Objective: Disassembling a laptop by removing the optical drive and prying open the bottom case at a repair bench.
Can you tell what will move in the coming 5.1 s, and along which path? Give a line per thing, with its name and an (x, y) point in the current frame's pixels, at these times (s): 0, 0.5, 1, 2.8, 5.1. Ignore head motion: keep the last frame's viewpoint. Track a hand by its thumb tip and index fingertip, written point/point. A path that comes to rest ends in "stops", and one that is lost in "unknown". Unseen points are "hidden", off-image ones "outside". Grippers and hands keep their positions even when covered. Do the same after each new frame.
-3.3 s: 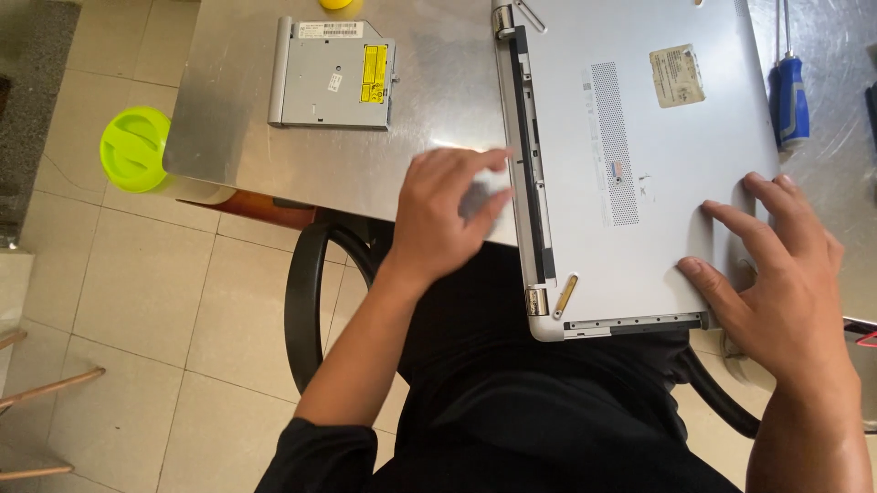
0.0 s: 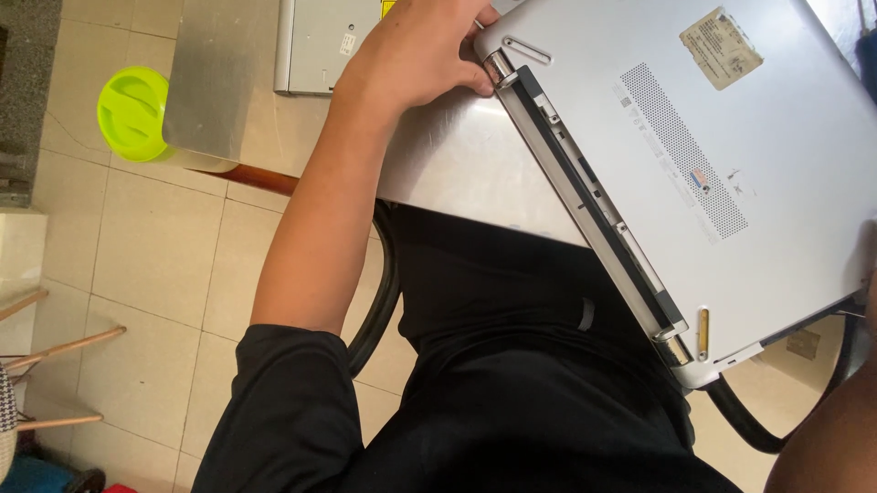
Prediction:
silver HP laptop: (713, 144) (719, 140) (713, 147) (696, 111) (696, 111)
stained white cloth: hidden hidden hidden (639, 141) (494, 195)
blue-handled screwdriver: (867, 58) (867, 58) (867, 58) hidden (816, 51)
left hand: (486, 93)/(489, 33) (490, 83)/(503, 31) (494, 78)/(510, 21) (567, 214)/(500, 124) (517, 156)/(476, 116)

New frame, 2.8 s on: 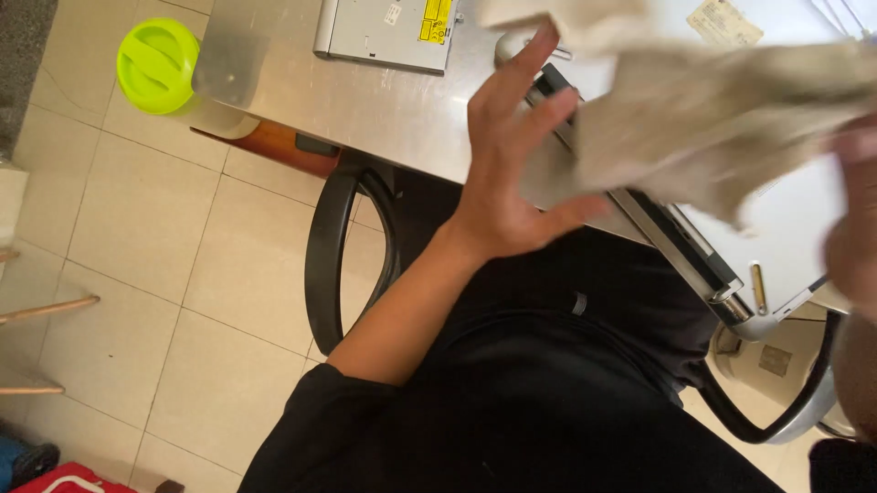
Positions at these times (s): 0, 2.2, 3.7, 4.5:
stained white cloth: (699, 116) (526, 181) (531, 185) (533, 190)
blue-handled screwdriver: hidden (837, 73) (612, 155) (613, 164)
left hand: (612, 189)/(569, 88) (553, 140)/(517, 98) (557, 137)/(525, 89) (556, 142)/(536, 94)
right hand: (721, 165)/(748, 147) (806, 42)/(816, 17) (622, 153)/(606, 136) (628, 181)/(614, 155)

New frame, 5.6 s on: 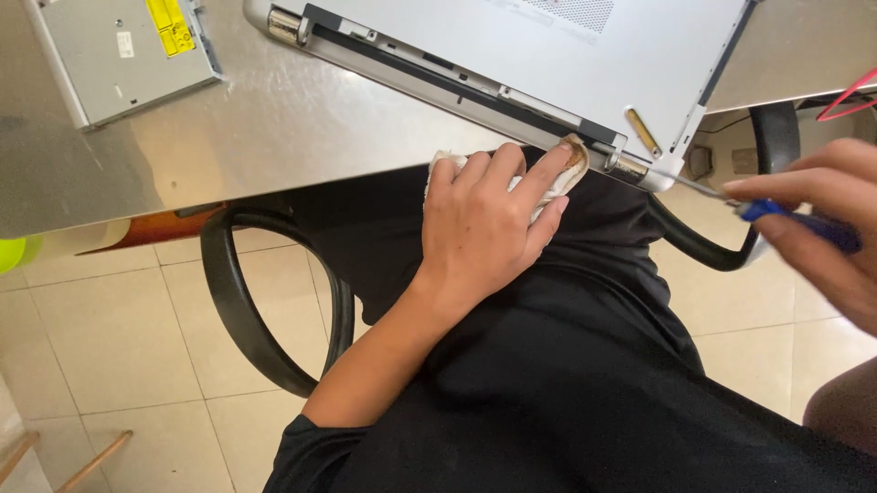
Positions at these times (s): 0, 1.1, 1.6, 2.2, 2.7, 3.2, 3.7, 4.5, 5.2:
silver HP laptop: (562, 34) (562, 34) (562, 34) (562, 34) outside outside (506, 53) outside outside
stained white cloth: (514, 175) (140, 51) (186, 13) (143, 43) stops
blue-handled screwdriver: (778, 216) outside outside hidden hidden hidden hidden outside outside
left hand: (562, 191)/(565, 148) (49, 13)/outside (163, 39)/outside (327, 77)/outside (524, 225)/(484, 167) (577, 238)/(547, 190) (558, 277)/(496, 192) (617, 366)/(429, 123) (571, 309)/outside
right hand: (764, 217)/(730, 187) outside outside outside outside outside (595, 0)/outside outside (575, 4)/outside

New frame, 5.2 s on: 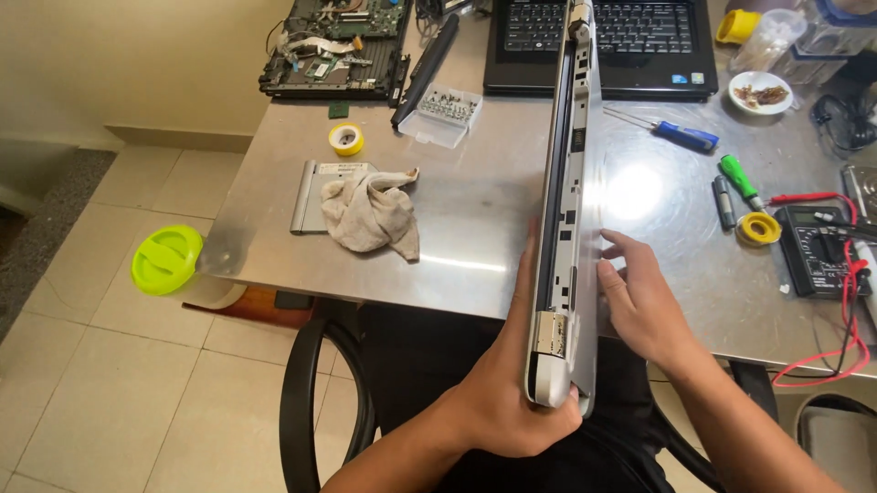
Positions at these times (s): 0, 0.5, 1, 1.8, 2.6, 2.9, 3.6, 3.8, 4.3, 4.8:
silver HP laptop: (573, 205) (623, 231) (650, 257) (637, 250) (557, 248) (560, 264) (611, 248) (616, 248) (605, 250) (659, 264)
left hand: (576, 380)/(542, 231) (646, 409)/(620, 240) (678, 441)/(693, 306) (648, 420)/(625, 333) (490, 335)/(472, 262) (498, 385)/(469, 293) (483, 431)/(472, 327) (477, 421)/(469, 311) (480, 416)/(466, 307) (521, 484)/(525, 346)
right hand: (602, 264)/(601, 246) (623, 422)/(612, 274) (631, 440)/(666, 314) (633, 435)/(660, 312) (619, 291)/(627, 252) (655, 280)/(659, 248) (674, 282)/(702, 239) (687, 282)/(723, 238) (698, 278)/(720, 234) (740, 260)/(742, 219)

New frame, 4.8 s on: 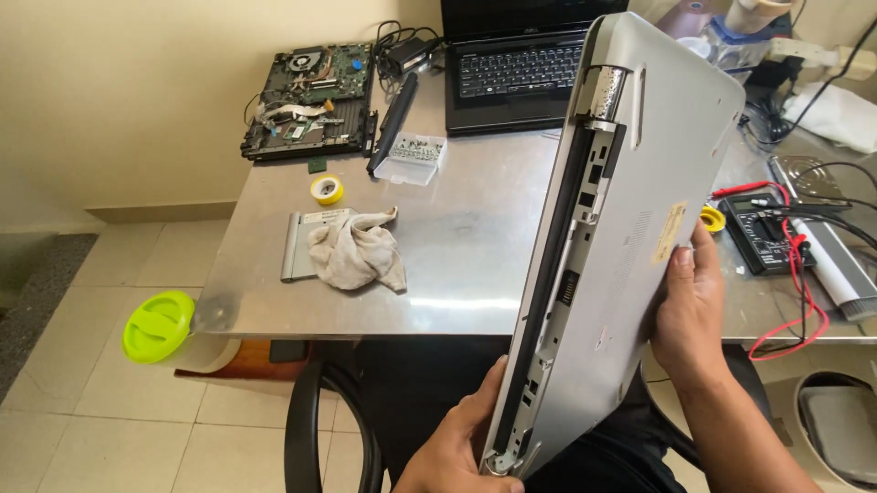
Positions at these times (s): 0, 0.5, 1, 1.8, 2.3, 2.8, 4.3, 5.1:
silver HP laptop: (617, 260) (614, 257) (576, 259) (566, 309) (563, 323) (539, 296) (467, 234) (582, 243)
left hand: (524, 480)/(512, 352) (507, 459)/(494, 342) (399, 361)/(432, 301) (416, 369)/(420, 313) (407, 388)/(410, 328) (403, 333)/(410, 301) (451, 297)/(436, 240) (509, 383)/(452, 324)
right hand: (684, 246)/(682, 213) (688, 254)/(682, 232) (676, 287)/(679, 272) (627, 402)/(603, 344) (617, 410)/(587, 352) (606, 394)/(580, 343) (521, 349)/(526, 260) (585, 287)/(604, 276)

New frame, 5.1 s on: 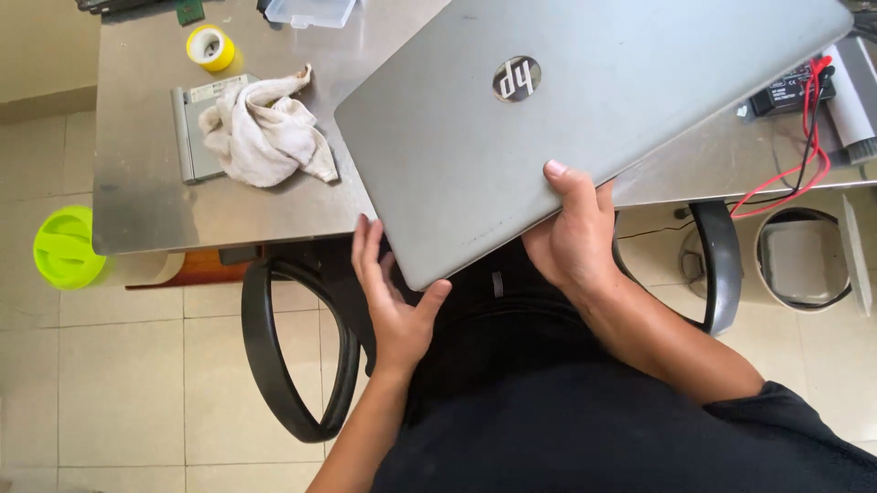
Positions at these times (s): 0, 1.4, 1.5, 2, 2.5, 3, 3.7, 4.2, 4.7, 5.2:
silver HP laptop: (548, 96) (488, 117) (483, 113) (481, 105) (484, 91) (477, 96) (499, 87) (500, 92) (487, 94) (492, 100)
left hand: (462, 280)/(391, 220) (383, 241)/(334, 200) (389, 240)/(332, 195) (384, 230)/(335, 195) (372, 222)/(330, 195) (281, 112)/(273, 56) (318, 74)/(350, 38) (297, 79)/(343, 39) (351, 243)/(334, 227) (425, 242)/(418, 220)
right hand: (549, 159)/(575, 139) (491, 230)/(490, 213) (488, 233)/(483, 213) (474, 218)/(472, 225) (473, 197)/(488, 205) (478, 209)/(498, 213) (482, 193)/(504, 203) (483, 194)/(506, 203) (488, 202)/(490, 207) (478, 215)/(456, 165)

